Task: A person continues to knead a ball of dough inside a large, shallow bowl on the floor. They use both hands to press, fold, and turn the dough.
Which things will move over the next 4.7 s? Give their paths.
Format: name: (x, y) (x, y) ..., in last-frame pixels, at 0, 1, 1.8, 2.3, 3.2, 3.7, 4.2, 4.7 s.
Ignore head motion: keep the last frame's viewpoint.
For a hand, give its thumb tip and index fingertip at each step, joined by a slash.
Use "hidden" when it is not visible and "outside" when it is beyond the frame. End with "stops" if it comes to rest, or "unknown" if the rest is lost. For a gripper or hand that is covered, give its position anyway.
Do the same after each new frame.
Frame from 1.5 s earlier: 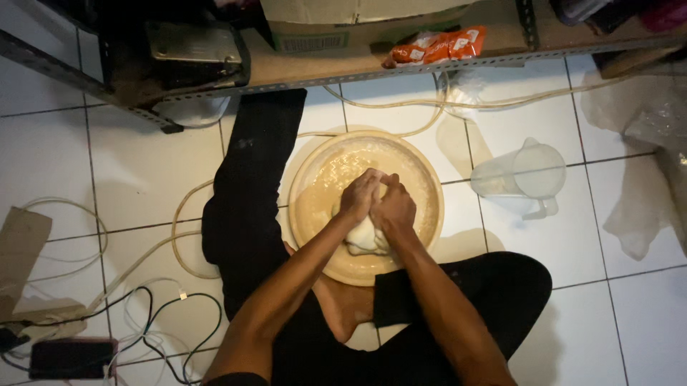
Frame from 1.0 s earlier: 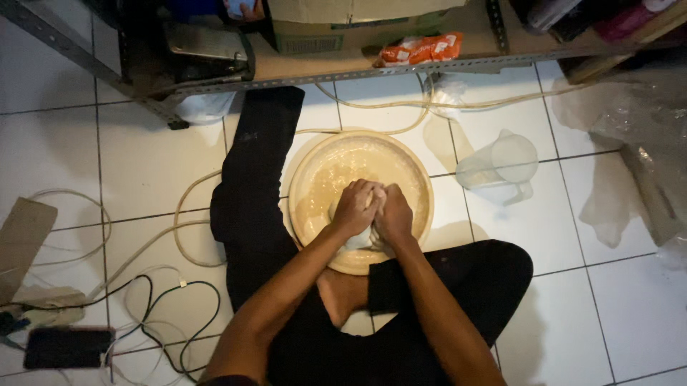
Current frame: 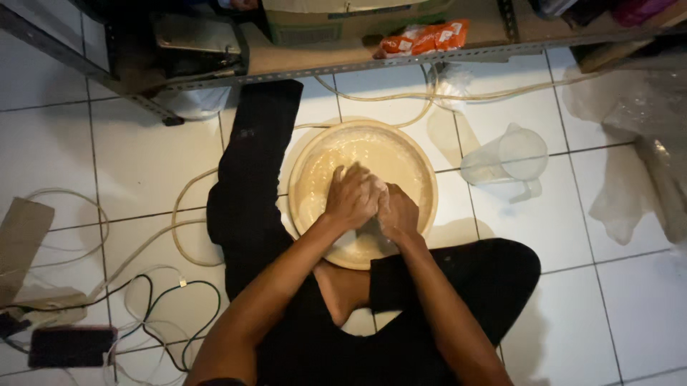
ball of pale dough: (367, 209) (370, 207) (369, 219) (366, 213) (366, 243) (364, 223) (362, 245) (363, 217)
left hand: (377, 186)/(374, 183) (377, 182)/(372, 174) (381, 202)/(373, 194) (383, 180)/(368, 186) (372, 229)/(364, 223) (375, 200)/(365, 200) (384, 231)/(363, 221) (374, 199)/(360, 199)
right hand: (385, 190)/(381, 192) (382, 184)/(383, 192) (378, 188)/(380, 203) (385, 174)/(382, 195) (373, 212)/(382, 229) (383, 185)/(381, 212) (378, 250)/(381, 227) (373, 204)/(380, 199)

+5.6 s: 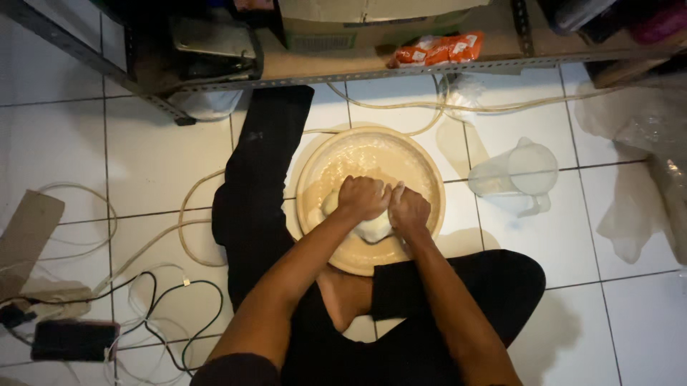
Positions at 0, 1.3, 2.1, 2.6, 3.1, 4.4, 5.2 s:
ball of pale dough: (367, 218) (365, 227) (353, 216) (371, 224) (384, 232) (374, 238) (386, 204)
left hand: (390, 190)/(376, 195) (341, 244)/(352, 194) (327, 238)/(336, 191) (398, 234)/(364, 210) (406, 197)/(393, 171) (394, 244)/(378, 217) (392, 175)/(388, 191)
right hand: (399, 184)/(397, 204) (365, 257)/(381, 225) (346, 179)/(373, 192) (381, 188)/(387, 193) (396, 184)/(382, 191) (362, 255)/(391, 214) (380, 213)/(387, 179)

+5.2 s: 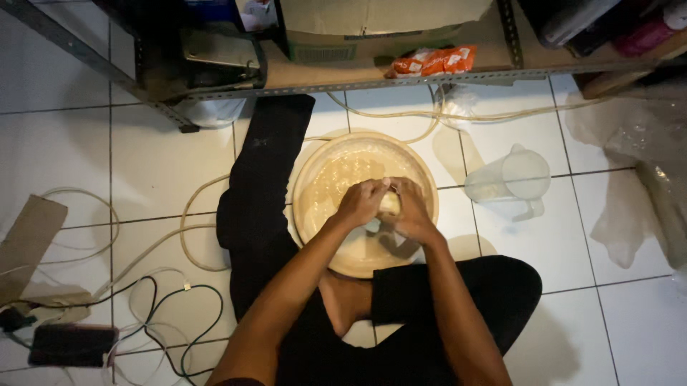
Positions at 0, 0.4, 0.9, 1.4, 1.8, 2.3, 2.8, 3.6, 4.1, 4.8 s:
ball of pale dough: (384, 208) (375, 202) (378, 219) (385, 225) (383, 218) (381, 244) (383, 225) (360, 230) (368, 229) (373, 242)
left hand: (390, 179)/(387, 196) (383, 175)/(381, 183) (383, 192)/(384, 187) (401, 204)/(387, 211) (397, 181)/(387, 197) (386, 225)/(384, 222) (376, 193)/(373, 199) (365, 203)/(360, 204) (372, 194)/(367, 201) (380, 211)/(372, 210)
right hand: (379, 216)/(385, 184) (382, 175)/(391, 184) (393, 193)/(397, 198) (391, 207)/(395, 202) (399, 190)/(396, 201) (395, 222)/(401, 214) (392, 218)/(412, 219) (353, 208)/(372, 193) (370, 181)/(377, 206) (394, 207)/(392, 216)

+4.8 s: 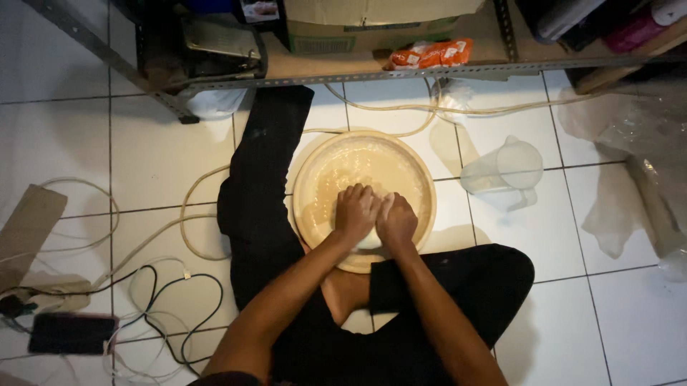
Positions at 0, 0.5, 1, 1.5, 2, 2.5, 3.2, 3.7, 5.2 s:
ball of pale dough: (371, 229) (378, 227) (383, 204) (378, 204) (381, 215) (375, 219) (379, 228) (381, 215) (365, 230)
left hand: (379, 199)/(371, 198) (376, 227)/(375, 211) (387, 234)/(389, 182) (376, 206)/(386, 174) (386, 232)/(378, 193) (387, 228)/(376, 210) (388, 237)/(378, 205) (377, 222)/(382, 199) (372, 244)/(369, 198)
right hand: (393, 195)/(390, 205) (376, 231)/(388, 209) (370, 210)/(388, 174) (381, 196)/(386, 178) (390, 196)/(380, 185) (384, 209)/(385, 198) (395, 198)/(396, 209) (397, 197)/(395, 206) (379, 215)/(382, 200)

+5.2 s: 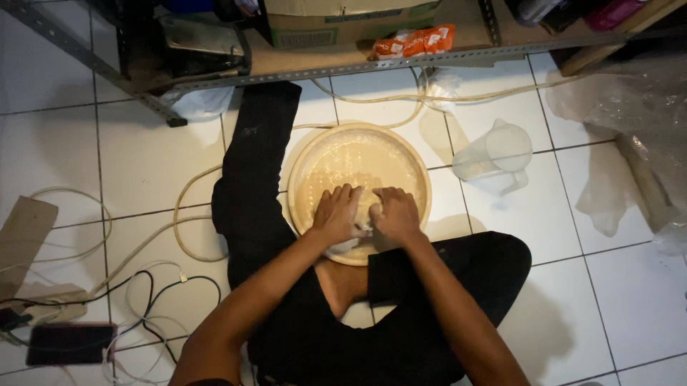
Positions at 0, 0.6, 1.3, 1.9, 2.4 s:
ball of pale dough: (360, 222) (365, 204) (366, 208) (374, 199) (363, 206)
left hand: (367, 236)/(361, 190) (388, 222)/(369, 189) (377, 226)/(366, 184) (375, 213)/(369, 184) (355, 200)/(358, 181)
right hand: (372, 206)/(375, 192) (380, 188)/(382, 197) (386, 175)/(390, 176) (386, 218)/(406, 192) (373, 232)/(378, 218)

